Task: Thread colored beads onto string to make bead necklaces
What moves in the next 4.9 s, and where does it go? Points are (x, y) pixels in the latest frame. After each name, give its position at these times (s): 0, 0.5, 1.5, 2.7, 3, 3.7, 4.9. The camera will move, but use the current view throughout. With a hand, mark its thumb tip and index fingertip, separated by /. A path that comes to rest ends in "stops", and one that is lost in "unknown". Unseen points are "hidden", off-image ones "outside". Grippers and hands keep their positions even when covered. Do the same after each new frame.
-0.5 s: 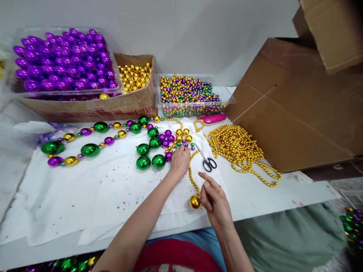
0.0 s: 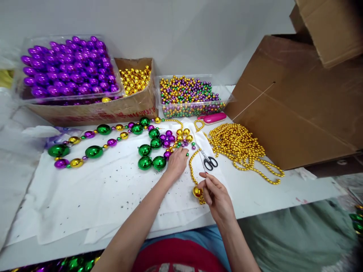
large gold bead: (197, 192) (203, 192) (201, 194) (197, 198) (195, 211) (191, 209) (182, 204)
large green bead: (159, 163) (159, 163) (159, 163) (159, 161) (160, 162) (169, 167) (159, 169)
small purple bead: hidden hidden (173, 156) (194, 200) (193, 201) (189, 196) (184, 191)
gold bead strand with small green bead: (192, 172) (192, 172) (190, 175) (189, 176) (189, 177) (187, 178) (183, 176)
left hand: (187, 157)/(189, 153) (192, 147)/(193, 145) (172, 157)/(174, 155) (155, 161)/(157, 162) (155, 163)/(158, 163) (164, 170)/(163, 157) (155, 177)/(150, 158)
right hand: (207, 178)/(201, 174) (216, 180)/(214, 181) (201, 201)/(200, 202) (198, 207)/(197, 210) (197, 207)/(196, 211) (192, 203)/(191, 204) (185, 197)/(187, 197)

